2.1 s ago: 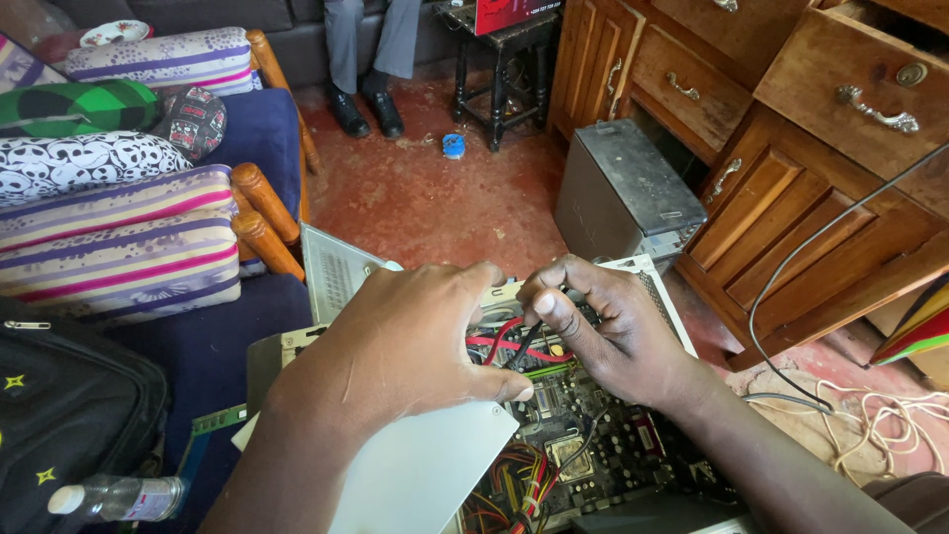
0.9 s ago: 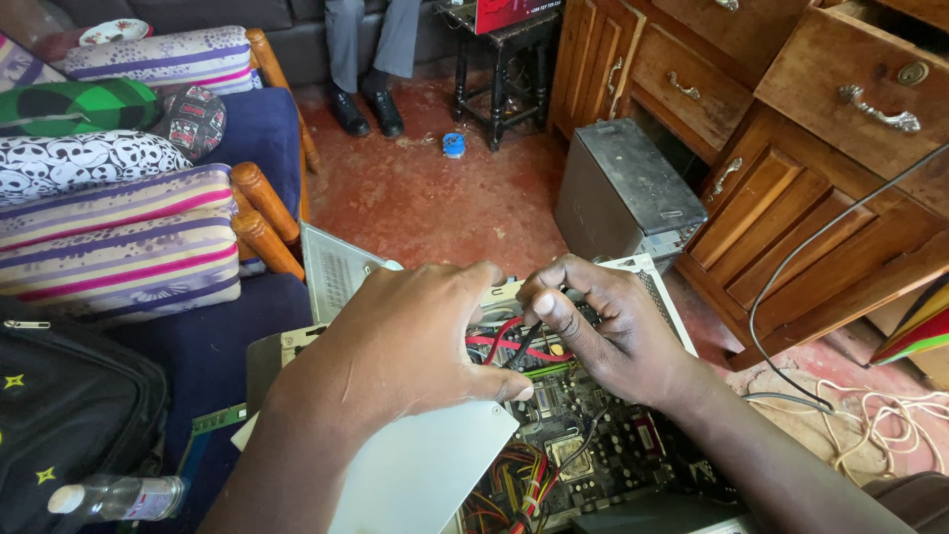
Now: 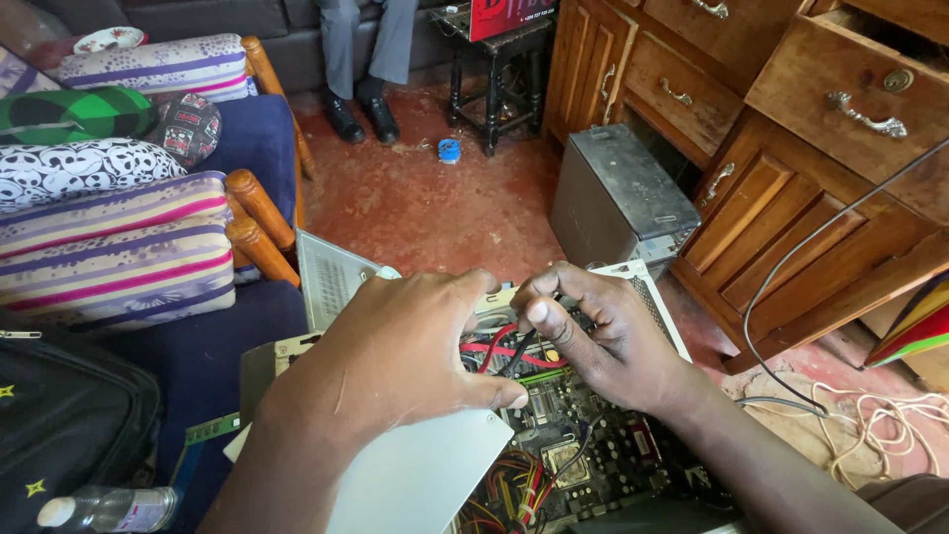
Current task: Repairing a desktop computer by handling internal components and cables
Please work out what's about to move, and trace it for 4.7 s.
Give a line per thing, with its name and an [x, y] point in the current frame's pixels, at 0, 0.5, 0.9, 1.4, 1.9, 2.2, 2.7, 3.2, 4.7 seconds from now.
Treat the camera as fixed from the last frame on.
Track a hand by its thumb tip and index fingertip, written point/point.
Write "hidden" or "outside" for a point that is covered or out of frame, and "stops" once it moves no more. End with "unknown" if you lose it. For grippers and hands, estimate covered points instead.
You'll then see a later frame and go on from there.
white optical drive: [393, 449] [392, 451] [393, 452] [394, 452] [395, 452] [394, 452] [393, 453] [364, 450] [373, 471]
black data cable: [523, 344] [524, 344] [525, 342] [525, 343] [516, 356] [532, 330] [566, 287] stops
left hand: [517, 398]/[482, 307] [519, 397]/[478, 314] [518, 397]/[485, 305] [518, 397]/[482, 311] [515, 387]/[477, 315] [517, 391]/[480, 313] [498, 364]/[490, 274] [194, 487]/[245, 419] [213, 492]/[253, 440]
right hand: [537, 308]/[523, 322] [537, 309]/[523, 322] [539, 305]/[523, 315] [540, 307]/[523, 315] [529, 342]/[506, 328] [567, 305]/[517, 313] [495, 434]/[462, 355] [475, 426]/[450, 396] [459, 445]/[454, 431]

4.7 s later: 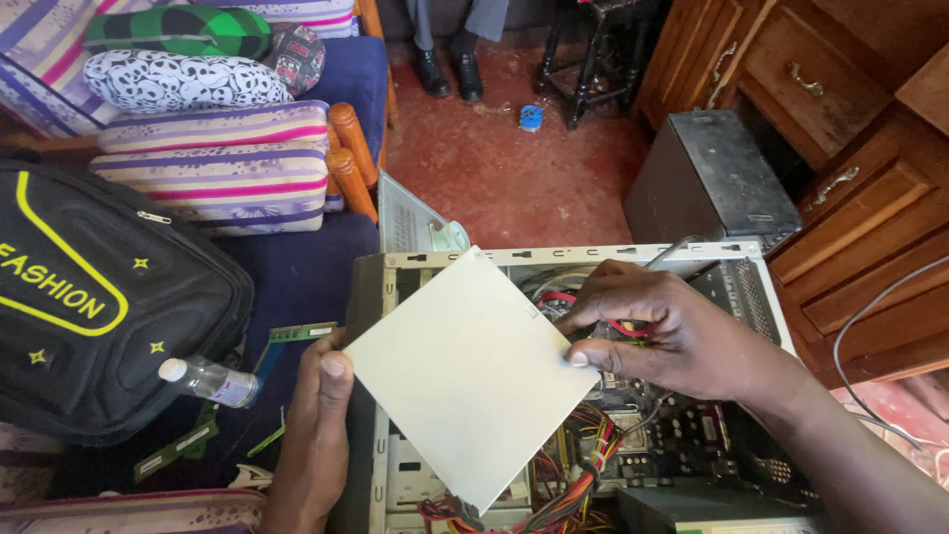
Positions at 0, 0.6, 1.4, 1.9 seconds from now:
left hand: [330, 365]/[353, 336] [378, 373]/[325, 276] [619, 414]/[602, 272] [613, 404]/[607, 279]
right hand: [573, 360]/[561, 352] [567, 362]/[558, 345] [581, 359]/[556, 334] [611, 307]/[627, 330]

